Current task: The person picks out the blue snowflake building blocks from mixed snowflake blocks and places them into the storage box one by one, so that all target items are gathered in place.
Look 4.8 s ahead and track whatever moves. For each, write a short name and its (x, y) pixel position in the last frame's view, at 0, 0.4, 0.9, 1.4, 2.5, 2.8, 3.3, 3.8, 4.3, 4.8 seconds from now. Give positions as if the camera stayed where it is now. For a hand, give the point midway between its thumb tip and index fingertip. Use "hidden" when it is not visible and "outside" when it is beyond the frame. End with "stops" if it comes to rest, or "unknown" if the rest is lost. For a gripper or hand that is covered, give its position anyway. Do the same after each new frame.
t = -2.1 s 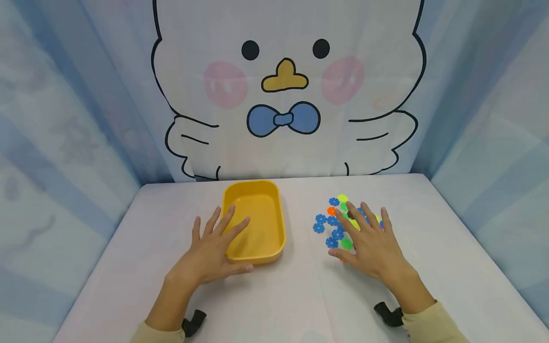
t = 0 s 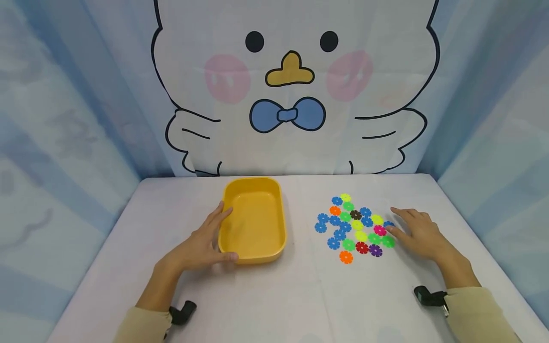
blue snowflake block: (389, 225) (389, 225) (390, 226) (390, 226) (395, 228) (395, 229) (399, 230) (399, 230) (399, 231) (395, 226)
left hand: (238, 231) (234, 231) (234, 231) (233, 229) (239, 225) (239, 222) (237, 221) stops
right hand: (388, 219) (388, 223) (387, 227) (388, 226) (387, 227) (388, 232) (392, 233) (393, 232) (394, 234) (390, 228)

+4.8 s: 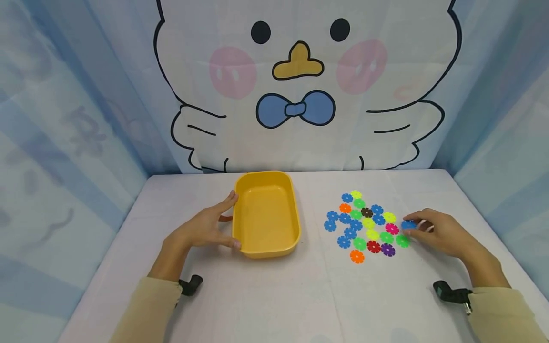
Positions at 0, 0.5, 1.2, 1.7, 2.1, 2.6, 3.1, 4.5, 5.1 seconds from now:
blue snowflake block: (408, 225) (390, 212) (355, 198) (329, 184) (313, 179) (296, 174) (277, 174) (248, 185) (252, 189)
right hand: (403, 227) (385, 214) (352, 200) (325, 188) (311, 182) (293, 178) (274, 177) (249, 188) (251, 191)

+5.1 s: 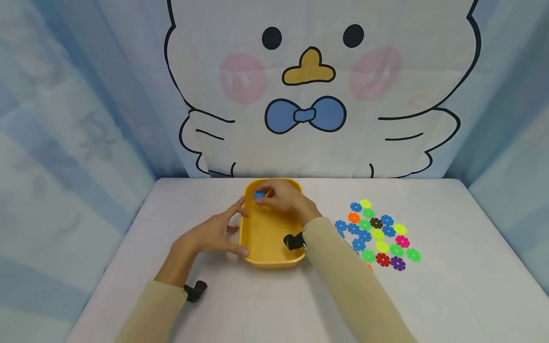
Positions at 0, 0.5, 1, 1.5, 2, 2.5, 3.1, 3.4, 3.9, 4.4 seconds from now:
right hand: (258, 197) (257, 200) (259, 204) (262, 202) (267, 204) (282, 201) (313, 210) (329, 213) (357, 223) (374, 227)

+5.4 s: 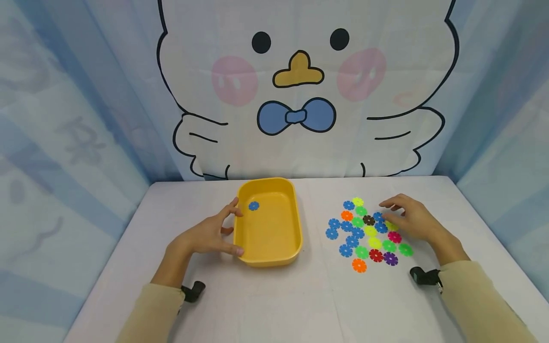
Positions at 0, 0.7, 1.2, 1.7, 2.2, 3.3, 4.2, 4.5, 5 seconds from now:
blue snowflake block: (378, 217) (379, 214) (379, 213) (382, 214) (387, 214) (390, 218) (378, 216) (371, 215) (355, 213)
right hand: (382, 211) (380, 212) (378, 213) (378, 212) (381, 213) (383, 219) (373, 220) (367, 218) (352, 215)

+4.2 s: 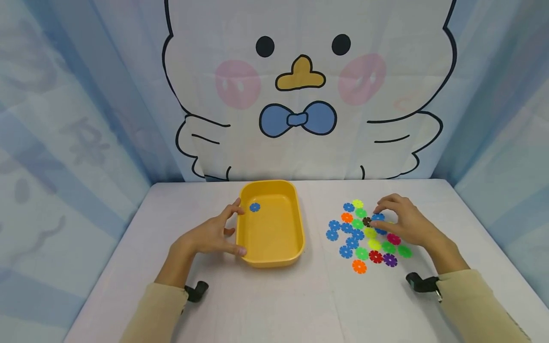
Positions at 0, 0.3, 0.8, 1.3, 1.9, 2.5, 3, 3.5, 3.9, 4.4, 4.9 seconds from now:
blue snowflake block: (378, 217) (372, 216) (356, 214) (340, 210) (320, 204) (307, 201) (292, 199) (278, 194) (267, 191) (259, 190) (254, 201)
right hand: (373, 221) (367, 219) (352, 216) (336, 213) (316, 207) (303, 205) (289, 202) (276, 196) (264, 193) (257, 193) (253, 204)

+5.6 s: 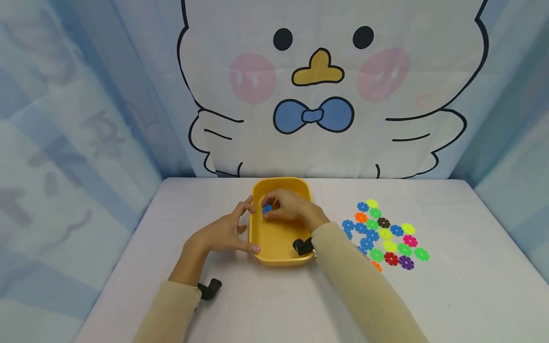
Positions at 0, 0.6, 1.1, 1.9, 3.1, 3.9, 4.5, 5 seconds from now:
right hand: (265, 212) (264, 213) (268, 205) (288, 206) (334, 194) (363, 197) (387, 208) (389, 216)

